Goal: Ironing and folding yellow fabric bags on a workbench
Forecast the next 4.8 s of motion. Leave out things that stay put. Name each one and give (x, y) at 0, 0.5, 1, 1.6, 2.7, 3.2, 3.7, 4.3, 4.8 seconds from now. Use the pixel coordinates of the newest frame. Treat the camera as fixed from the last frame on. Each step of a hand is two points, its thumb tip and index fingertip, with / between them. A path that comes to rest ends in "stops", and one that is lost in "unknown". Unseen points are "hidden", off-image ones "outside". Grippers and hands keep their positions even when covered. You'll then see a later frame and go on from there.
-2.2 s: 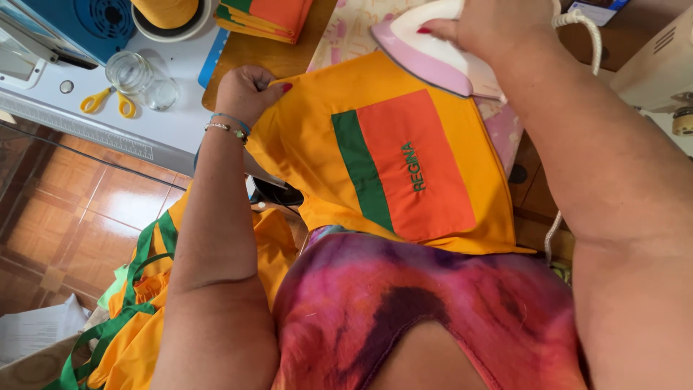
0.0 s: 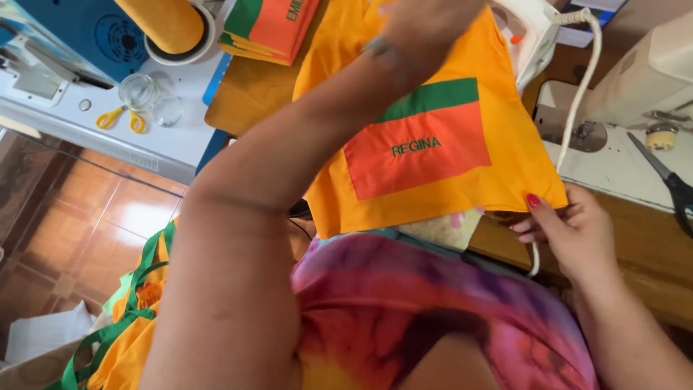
yellow smock with orange and green REGINA pocket: (412, 114) (397, 107) (378, 122) (379, 121) (374, 118) (381, 119) (380, 114) (378, 108) (383, 168)
white and pink clothes iron: (525, 38) (525, 38) (525, 38) (525, 38) (525, 38) (493, 50) (455, 65) (389, 137) (363, 132)
left hand: (406, 15)/(401, 19) (302, 175)/(300, 188) (267, 171)/(253, 187) (283, 93)/(270, 87) (291, 77)/(284, 77) (294, 83)/(265, 72) unknown
right hand: (533, 200)/(536, 192) (527, 178)/(522, 156) (496, 234)/(484, 209) (472, 71)/(480, 58) (499, 61)/(498, 45) unknown

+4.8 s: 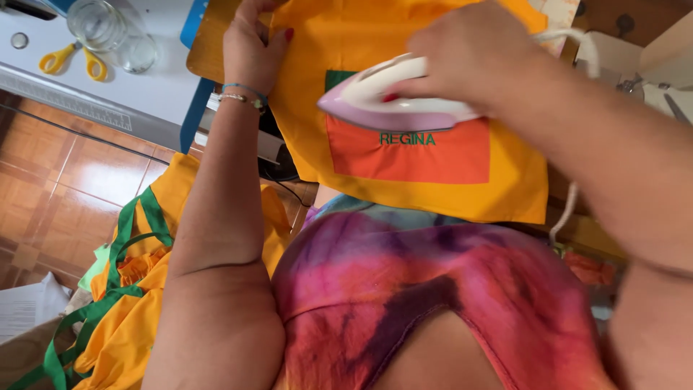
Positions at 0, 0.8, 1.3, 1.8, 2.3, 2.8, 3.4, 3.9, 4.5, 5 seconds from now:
yellow smock with orange and green REGINA pocket: (406, 135) (404, 105) (408, 113) (407, 114) (405, 75) (402, 109) (404, 78) (383, 79) (370, 87) (368, 91)
white and pink clothes iron: (401, 95) (427, 65) (442, 75) (383, 73) (483, 102) (380, 70) (497, 65) (647, 1) (530, 5) outside
left hand: (284, 35)/(277, 9) (280, 32)/(274, 11) (281, 30)/(274, 10) (280, 28)/(275, 11) (288, 40)/(272, 12) (269, 19)/(267, 9) (286, 30)/(269, 17) (257, 53)/(246, 52) (272, 46)/(267, 33) (250, 37)/(222, 35)
right hand: (387, 98)/(433, 73) (402, 41)/(447, 35) (427, 69)/(475, 51) (352, 69)/(391, 38) (459, 101)/(506, 81) (352, 61)/(397, 35) (465, 40)/(514, 28) outside (502, 42)/(505, 21) (493, 56)/(506, 43)

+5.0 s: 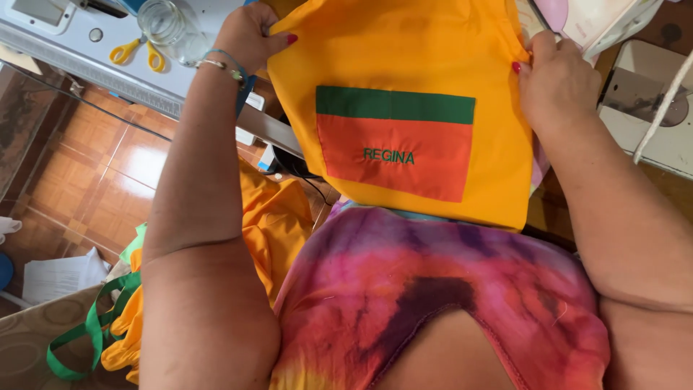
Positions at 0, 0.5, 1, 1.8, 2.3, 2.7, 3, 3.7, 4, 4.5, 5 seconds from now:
yellow smock with orange and green REGINA pocket: (397, 92) (402, 89) (428, 120) (430, 114) (426, 121) (431, 124) (435, 124) (428, 130) (434, 123) (431, 121) (437, 121)
white and pink clothes iron: (590, 19) (590, 19) (590, 19) (590, 19) (590, 19) outside outside (483, 119) (518, 77) (510, 52) (436, 52)
left hand: (291, 38)/(266, 35) (293, 39)/(260, 42) (325, 51)/(304, 54) (499, 113)/(519, 90) (504, 114)/(520, 94) (498, 102)/(523, 86) (394, 58)/(391, 31) (347, 67)/(333, 63) (346, 61)/(312, 68) (341, 66)/(317, 69) (339, 66)/(321, 63)
right hand: (526, 63)/(539, 50) (536, 74)/(563, 50) (563, 137)/(558, 109) (527, 63)/(550, 37) (518, 33)/(529, 9) outside outside (475, 100)/(517, 77) (505, 60)/(572, 33) (528, 39)/(567, 9) (424, 37)/(476, 5)

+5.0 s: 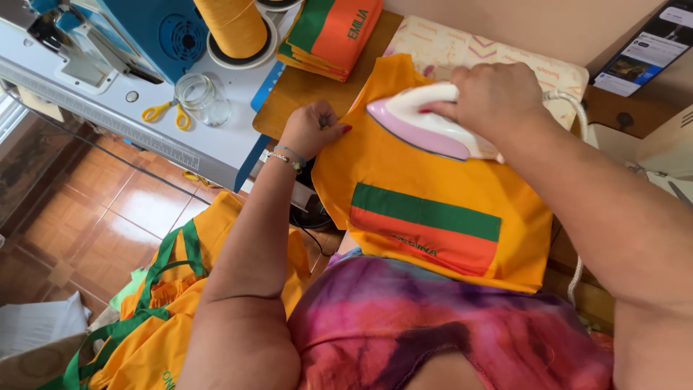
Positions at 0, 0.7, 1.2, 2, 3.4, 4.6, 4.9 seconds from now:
white and pink clothes iron: (433, 124) (422, 135) (440, 154) (498, 185) (520, 67) outside outside
left hand: (347, 128)/(331, 125) (341, 129)/(333, 120) (337, 121)/(333, 114) (338, 114)/(327, 117) (353, 130)/(331, 127) (343, 111)/(341, 106) (341, 113)/(340, 109)
right hand: (422, 110)/(465, 87) (418, 116)/(438, 95) (433, 142)/(471, 125) (504, 184)/(537, 160) (521, 40)/(570, 34) (480, 30)/(509, 5) (467, 26)/(498, 10)

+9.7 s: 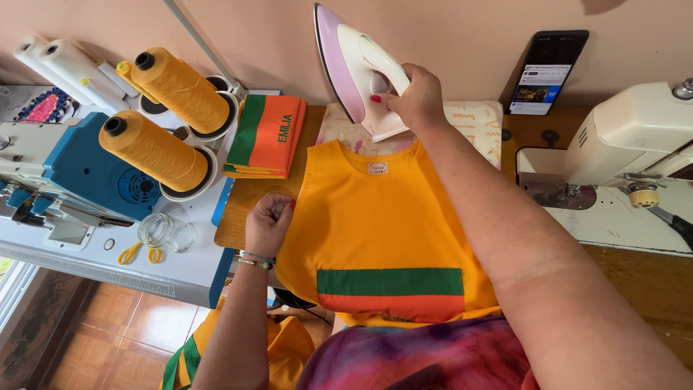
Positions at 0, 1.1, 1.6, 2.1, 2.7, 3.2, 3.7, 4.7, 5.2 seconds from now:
yellow smock with orange and green REGINA pocket: (386, 235) (386, 236) (384, 236) (386, 235) (391, 234) (397, 253) (383, 275) (333, 238) (374, 238)
white and pink clothes iron: (362, 76) (364, 75) (364, 76) (366, 76) (369, 115) (405, 124) (464, 125) (464, 125) hidden
left hand: (290, 206)/(291, 205) (291, 206)/(291, 206) (290, 207)/(291, 206) (291, 207)/(292, 207) (303, 213)/(294, 203) (316, 284)/(330, 275) (309, 310)/(305, 278) unknown
right hand: (373, 100)/(389, 83) (380, 106)/(395, 82) (379, 102)/(393, 89) (377, 100)/(393, 89) (368, 103)/(389, 88) (399, 110)/(389, 93) (450, 195)/(439, 169) (508, 286)/(505, 273) (622, 96)/(597, 68)

